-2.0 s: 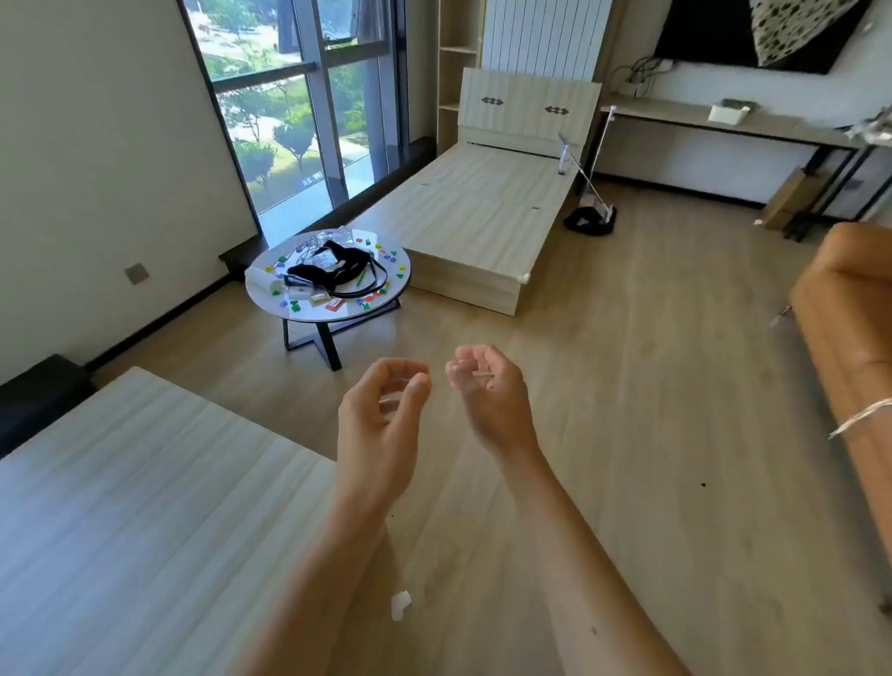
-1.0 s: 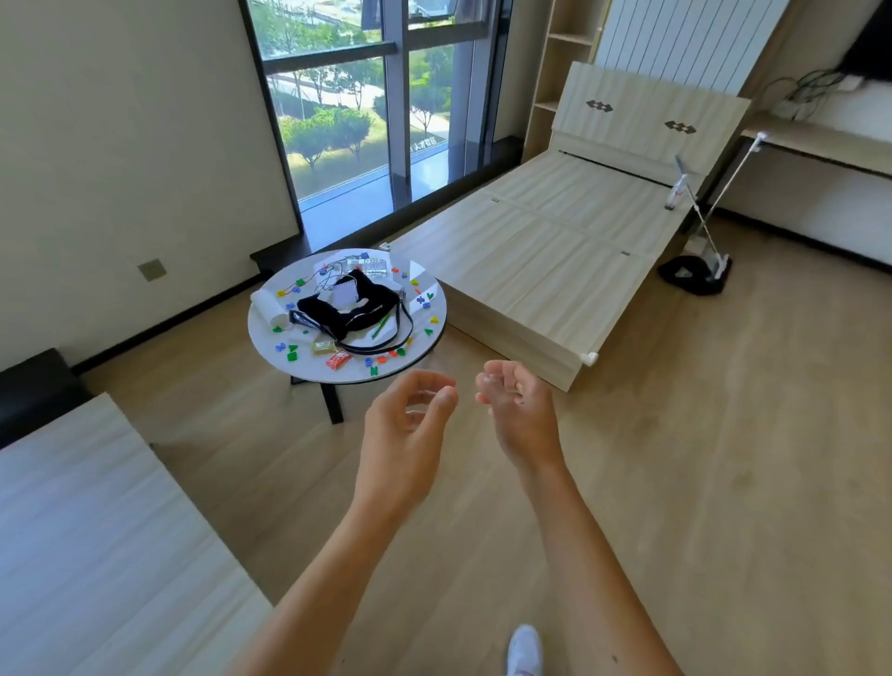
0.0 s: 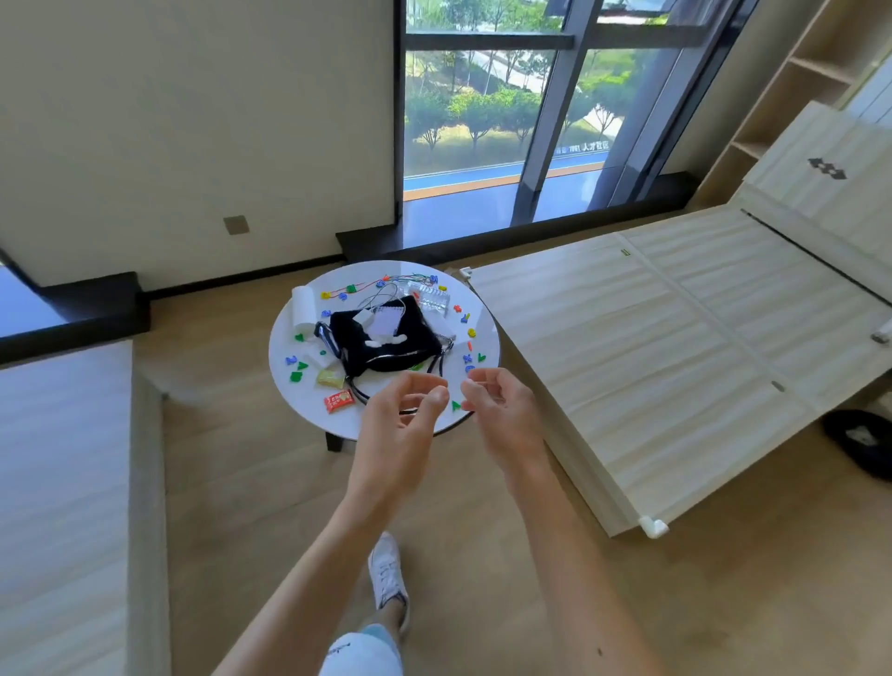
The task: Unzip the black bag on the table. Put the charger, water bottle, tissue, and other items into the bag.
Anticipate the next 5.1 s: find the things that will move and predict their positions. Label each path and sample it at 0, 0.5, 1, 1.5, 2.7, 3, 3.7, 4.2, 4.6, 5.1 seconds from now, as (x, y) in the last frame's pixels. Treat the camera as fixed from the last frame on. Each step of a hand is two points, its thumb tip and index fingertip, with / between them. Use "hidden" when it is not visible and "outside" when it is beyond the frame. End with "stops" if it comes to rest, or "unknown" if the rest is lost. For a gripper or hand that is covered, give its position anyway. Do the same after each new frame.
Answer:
left hand: (443, 388)/(451, 390) (427, 261)/(435, 260) (418, 251)/(424, 251) (414, 317)/(412, 317) (412, 357)/(408, 355) (412, 350)/(408, 353) (361, 365)/(359, 367) (378, 358)/(373, 351) (390, 357)/(392, 357) (392, 367)/(391, 356)
right hand: (463, 382)/(463, 381) (457, 284)/(456, 281) (438, 270)/(436, 269) (426, 323)/(423, 314) (419, 355)/(417, 351) (418, 351)/(418, 348) (422, 348)/(423, 347) (420, 352)/(422, 346) (405, 350)/(408, 353) (392, 335)/(387, 323)

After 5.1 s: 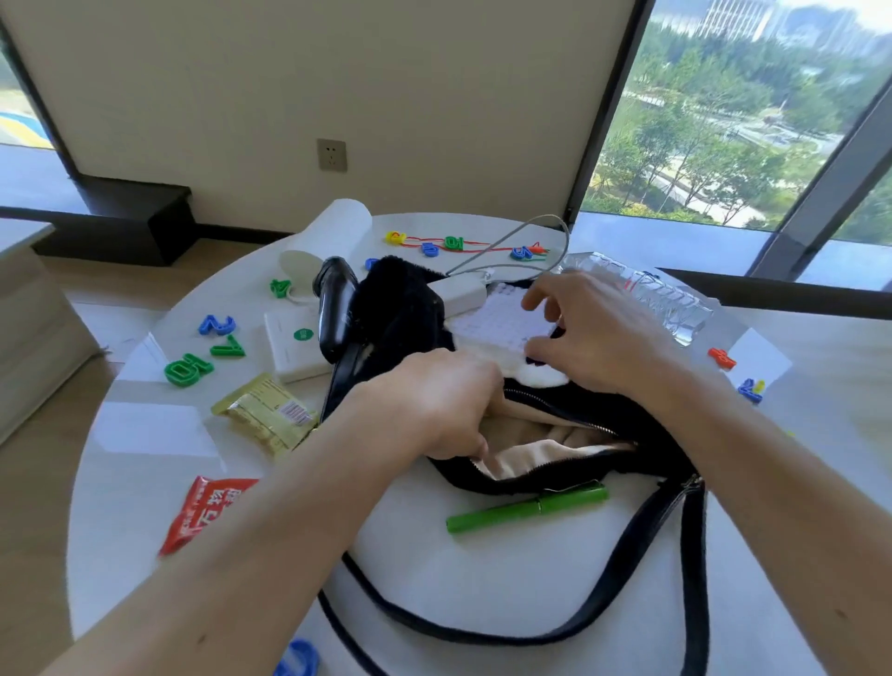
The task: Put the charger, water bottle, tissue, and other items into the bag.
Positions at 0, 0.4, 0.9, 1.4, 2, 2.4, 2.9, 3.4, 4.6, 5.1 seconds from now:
black furry bag: (516, 383) (505, 373) (520, 381) (522, 392) (532, 368) (532, 366) (512, 382) (497, 378) (543, 407) (543, 407)
sheet of white adhesive dots: (502, 319) (498, 311) (633, 282) (579, 339) hidden hidden hidden hidden hidden hidden
white charger with cable: (457, 293) (457, 293) (457, 293) (457, 293) (457, 293) (457, 293) (457, 293) (460, 289) (437, 168) (473, 197)
left hand: (488, 453)/(495, 414) (488, 399)/(476, 413) (464, 396)/(481, 383) (457, 373)/(506, 320) (447, 352)/(524, 254) (447, 353)/(533, 261) (454, 371)/(471, 370) (478, 362)/(475, 361) (501, 156)/(501, 160) (583, 212)/(530, 208)
right hand: (525, 341)/(520, 301) (527, 321)/(496, 297) (638, 268)/(667, 264) (610, 371)/(608, 328) (481, 351)/(472, 343) (465, 377)/(455, 341) (559, 356)/(537, 383) (467, 316)/(469, 234) (530, 330)/(531, 303) (570, 343)/(637, 187)

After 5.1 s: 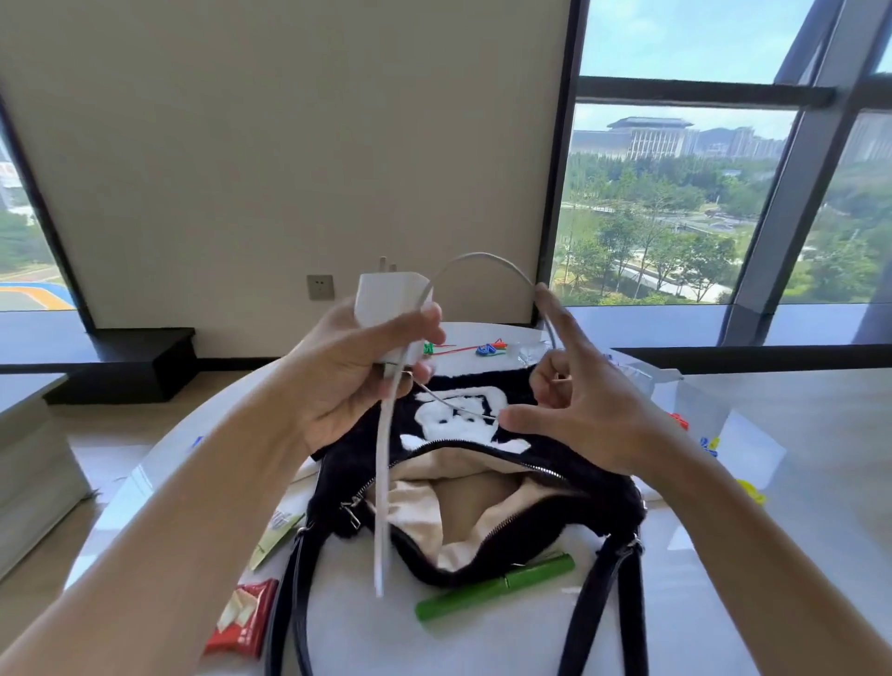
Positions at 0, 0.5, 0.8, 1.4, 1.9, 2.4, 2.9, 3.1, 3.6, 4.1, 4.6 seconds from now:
black furry bag: (474, 467) (474, 467) (474, 467) (474, 467) (474, 467) (474, 467) (474, 467) (474, 467) (477, 474) (474, 461) (465, 440)
white charger with cable: (392, 314) (406, 338) (447, 366) (308, 247) (371, 336) (453, 367) (460, 332) (488, 343) (585, 316) (559, 331) (460, 435)
left hand: (453, 317)/(437, 316) (454, 353)/(454, 342) (492, 383)/(506, 363) (346, 237)/(374, 191) (416, 364)/(416, 329) (498, 399)/(499, 377) (528, 337)/(522, 331) (543, 329)/(531, 322) (418, 440)/(429, 450) (418, 436)/(437, 398) (410, 428)/(437, 374)
right hand: (500, 417)/(528, 291) (546, 317)/(548, 348) (529, 307)/(531, 331) (470, 439)/(462, 453) (522, 344)/(504, 354) (496, 333)/(483, 329) (457, 403)/(435, 341) (449, 405)/(446, 345) (526, 335)/(536, 297) (487, 380)/(495, 283) (472, 461)/(434, 409)

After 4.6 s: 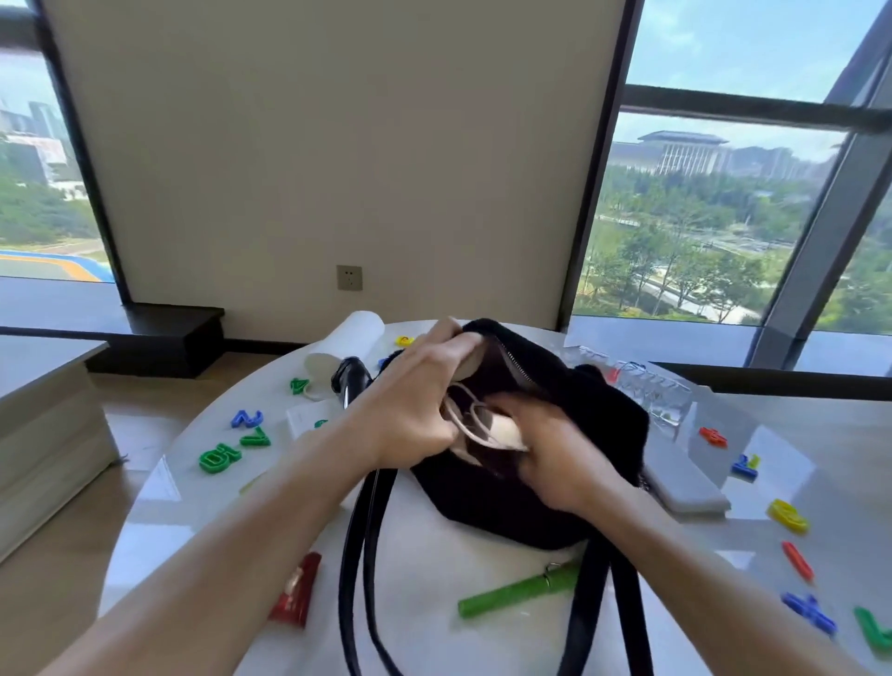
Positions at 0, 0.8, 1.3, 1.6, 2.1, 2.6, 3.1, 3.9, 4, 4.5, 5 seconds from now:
black furry bag: (519, 432) (513, 457) (518, 454) (513, 454) (506, 447) (510, 460) (481, 458) (499, 418) (496, 426) (503, 434) (519, 447)
clear water bottle: (641, 385) (641, 385) (641, 385) (632, 386) (625, 367) (649, 256) (538, 429) hidden hidden hidden hidden
left hand: (459, 417)/(489, 366) (446, 452)/(479, 399) (499, 450)/(502, 443) (506, 439)/(515, 418) (490, 430)/(486, 426) (440, 449)/(418, 436) (445, 382)/(432, 407) (461, 348)/(457, 371) (467, 352)/(462, 383) (460, 414)/(451, 412) (488, 441)/(487, 417)
right hand: (512, 456)/(476, 402) (466, 469)/(469, 414) (586, 337)/(590, 331) (605, 372)/(616, 337) (602, 368)/(618, 335) (616, 294)/(650, 229) (497, 496)/(521, 387) (521, 388)/(512, 369) (503, 396)/(501, 383) (522, 477)/(512, 469) (666, 479)/(684, 470)

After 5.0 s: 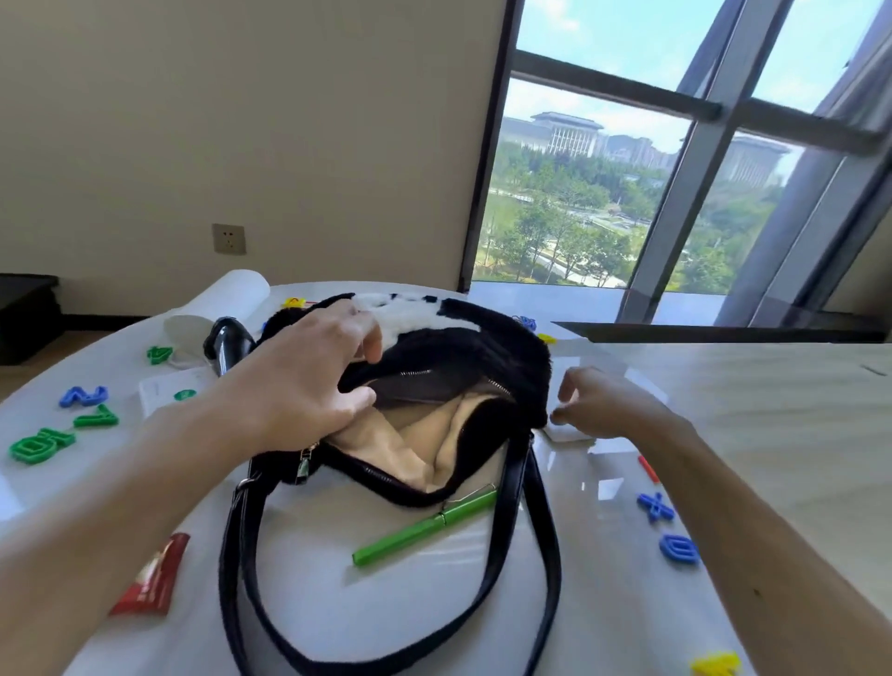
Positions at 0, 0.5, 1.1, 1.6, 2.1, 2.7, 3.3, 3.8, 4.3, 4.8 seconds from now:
black furry bag: (411, 390) (411, 391) (391, 383) (398, 372) (397, 387) (393, 393) (397, 392) (392, 398) stops
long white power bank: (564, 404) (588, 398) (495, 400) (389, 369) (385, 401) stops
green pen: (425, 528) (425, 528) (425, 528) (425, 528) (425, 528) (434, 440) (415, 399) (405, 379) stops
white square power bank with green logo: (178, 393) (178, 393) (178, 393) (178, 393) (178, 393) (178, 393) (178, 393) (178, 393) (188, 399) (264, 292)
left hand: (380, 389)/(377, 363) (362, 399)/(380, 396) (355, 374)/(381, 297) (351, 380)/(392, 282) (355, 407)/(383, 311) (356, 397)/(384, 310) (356, 402)/(385, 307) (243, 350)/(254, 326) (228, 429)/(192, 361) (308, 366)/(286, 232)
right hand: (550, 414)/(565, 405) (543, 379)/(583, 404) (492, 408)/(485, 387) (420, 375)/(401, 329) (409, 448)/(397, 442) (444, 472)/(440, 464) (404, 369)/(397, 382) (410, 425)/(419, 426) (392, 433)/(392, 391) (402, 296)/(374, 335)

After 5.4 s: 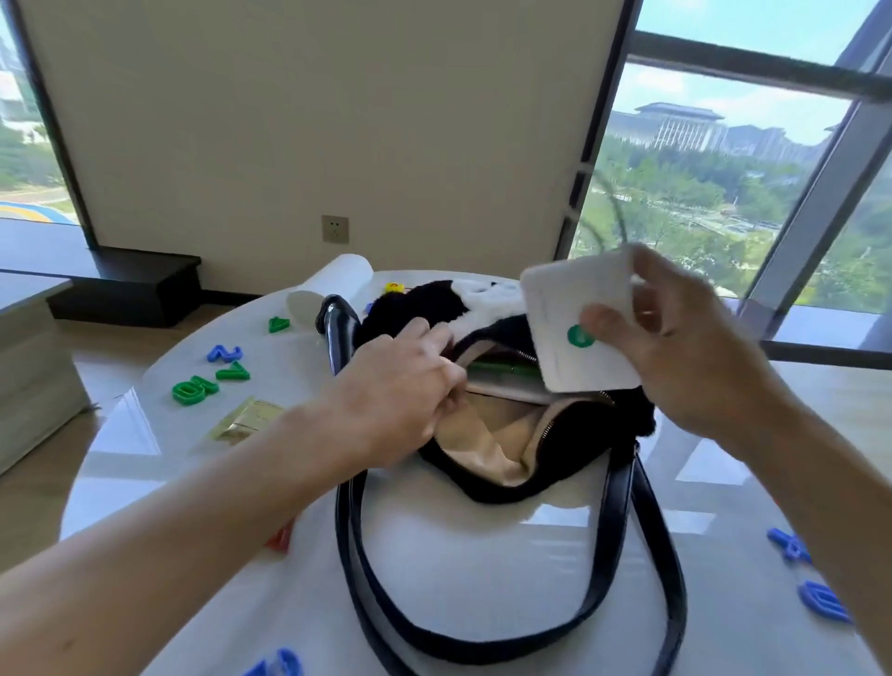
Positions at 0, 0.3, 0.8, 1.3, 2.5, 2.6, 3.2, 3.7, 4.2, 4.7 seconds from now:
black furry bag: (502, 390) (508, 373) (510, 376) (503, 383) (503, 383) (503, 383) (518, 392) (513, 387) (509, 366) (512, 353)
white square power bank with green logo: (585, 323) (498, 353) (502, 370) (505, 382) (505, 382) (505, 382) (505, 382) hidden hidden hidden
white tissue roll: (324, 285) (324, 285) (324, 285) (324, 285) (456, 105) (564, 75) (690, 225) (609, 276) (497, 311) hidden
left hand: (454, 393)/(455, 390) (426, 345)/(451, 330) (436, 344)/(474, 312) (433, 325)/(424, 321) (426, 93)/(443, 124) (510, 86)/(542, 123) (510, 386)/(505, 389) (463, 366)/(458, 328) (469, 363)/(489, 312) (462, 344)/(493, 276)
right hand: (580, 305)/(586, 292) (525, 372)/(523, 366) (486, 370)/(467, 355) (485, 414)/(495, 405) (510, 139)/(508, 183) (575, 90)/(538, 159) (676, 217)/(653, 218) (565, 325)/(596, 251) (501, 359)/(547, 331) (514, 354)/(506, 308)

